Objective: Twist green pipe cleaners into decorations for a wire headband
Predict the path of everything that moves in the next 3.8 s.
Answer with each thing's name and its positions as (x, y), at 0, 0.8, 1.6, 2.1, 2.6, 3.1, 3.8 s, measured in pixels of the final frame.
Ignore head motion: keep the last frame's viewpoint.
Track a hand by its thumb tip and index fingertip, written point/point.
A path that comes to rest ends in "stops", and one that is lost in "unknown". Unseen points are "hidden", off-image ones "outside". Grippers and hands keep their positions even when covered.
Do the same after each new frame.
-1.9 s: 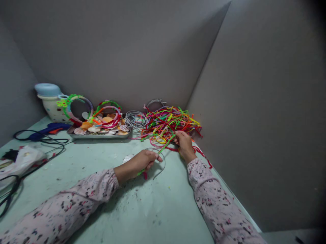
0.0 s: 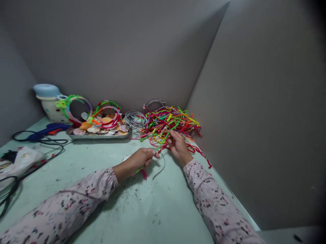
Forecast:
left hand: (157, 152)/(159, 158) (159, 153)/(160, 161) (158, 151)/(159, 158) (158, 151)/(159, 157) (155, 149)/(158, 155) (149, 143)/(150, 148) (144, 137)/(147, 143)
right hand: (171, 132)/(171, 133) (174, 131)/(175, 134) (174, 132)/(176, 135) (174, 132)/(176, 134) (162, 140)/(159, 139) (169, 135)/(169, 136) (168, 135)/(169, 138)

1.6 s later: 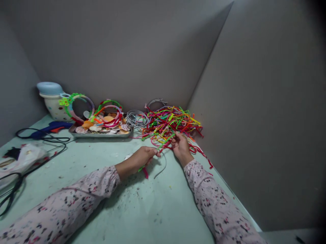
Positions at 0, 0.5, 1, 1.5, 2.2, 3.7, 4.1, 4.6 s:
green pipe cleaner: (160, 148) (161, 148) (159, 143) (161, 147) (160, 143) (162, 145) (164, 145) (165, 144)
left hand: (159, 151)/(160, 157) (159, 150)/(160, 156) (157, 148)/(159, 154) (150, 142)/(151, 147) (146, 136)/(149, 142) (152, 149)/(152, 153) stops
right hand: (176, 132)/(178, 135) (176, 131)/(178, 134) (163, 139)/(160, 138) (171, 134)/(171, 135) (170, 135)/(171, 138) (170, 134)/(172, 137) (177, 131)/(177, 133) (179, 130)/(178, 132)

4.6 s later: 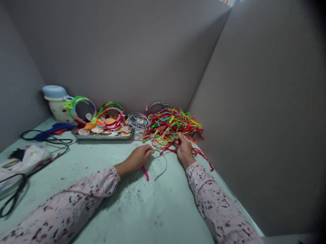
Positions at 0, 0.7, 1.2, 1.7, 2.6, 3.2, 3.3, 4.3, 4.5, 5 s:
green pipe cleaner: (166, 146) (171, 143) (171, 142) (166, 133) (171, 140) (173, 139) (173, 139) (175, 140) stops
left hand: (152, 151)/(153, 155) (156, 149)/(156, 151) (154, 148)/(155, 147) (149, 144)/(150, 143) (155, 151)/(155, 149) (152, 149)/(151, 153) (151, 149)/(151, 153) (149, 151)/(150, 154) stops
right hand: (179, 132)/(179, 134) (188, 130)/(187, 134) (189, 131)/(188, 134) (183, 131)/(181, 134) (156, 145)/(155, 148) (156, 144)/(157, 149) (156, 145)/(155, 146) (154, 146)/(154, 152) stops

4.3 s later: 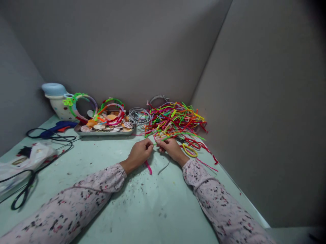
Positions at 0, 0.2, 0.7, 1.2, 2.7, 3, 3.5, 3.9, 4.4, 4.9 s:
green pipe cleaner: (178, 134) (179, 134) (180, 134) (179, 136) (182, 137) (185, 136) (183, 138) (180, 135) stops
left hand: (153, 146)/(153, 148) (152, 146)/(153, 148) (154, 147)/(154, 148) (153, 147)/(153, 149) (149, 147)/(146, 148) (147, 144)/(146, 146) (152, 140)/(151, 143) (149, 137)/(148, 141) (148, 140)/(149, 131) (148, 142)/(149, 128)
right hand: (157, 141)/(157, 146) (157, 141)/(158, 147) (158, 139)/(160, 147) (156, 143)/(156, 145) (162, 137)/(163, 141) (167, 135)/(166, 138) (160, 140)/(159, 141) (166, 137)/(167, 143) (170, 136)/(170, 141) (171, 136)/(170, 140)

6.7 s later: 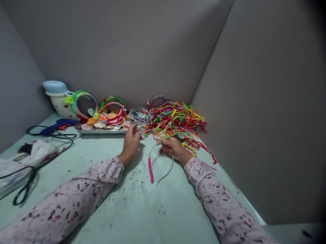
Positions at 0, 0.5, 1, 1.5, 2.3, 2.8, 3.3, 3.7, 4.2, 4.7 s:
green pipe cleaner: (176, 134) (176, 133) (176, 134) (176, 134) (177, 134) (177, 134) (180, 130) (184, 130) (202, 147) (183, 143)
wire headband with pink end: (160, 144) (160, 143) (161, 143) (160, 143) (161, 144) (161, 143) (161, 140) (165, 139) (162, 136) (160, 137)
left hand: (141, 132)/(138, 124) (156, 142)/(158, 137) (147, 134)/(146, 134) (157, 145)/(158, 140) (142, 131)/(142, 132) (137, 129)/(137, 122) (146, 133)/(147, 129) (156, 140)/(155, 145) (154, 135)/(156, 138) (158, 137)/(157, 143)
right hand: (161, 140)/(161, 144) (161, 140)/(159, 144) (163, 140)/(161, 144) (163, 139)/(159, 143) (164, 140)/(161, 143) (165, 138)/(165, 143) (167, 135)/(167, 139) (172, 130)/(174, 135) (169, 132)/(167, 133) (163, 135)/(162, 137)

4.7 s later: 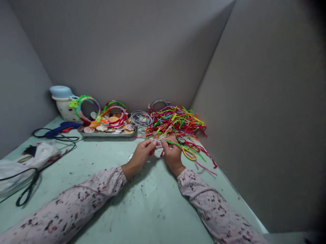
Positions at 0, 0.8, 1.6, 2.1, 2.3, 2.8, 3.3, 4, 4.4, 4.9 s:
green pipe cleaner: (182, 148) (179, 154) (180, 156) stops
left hand: (158, 142)/(156, 148) (157, 141)/(156, 145) (157, 141)/(157, 142) (157, 141)/(157, 141) (157, 141)/(157, 141) (156, 140)/(157, 139) (155, 140)/(158, 139) (155, 140)/(156, 141) (156, 139)/(154, 144) (158, 139)/(155, 145)
right hand: (163, 140)/(161, 142) (159, 143)/(158, 142) stops

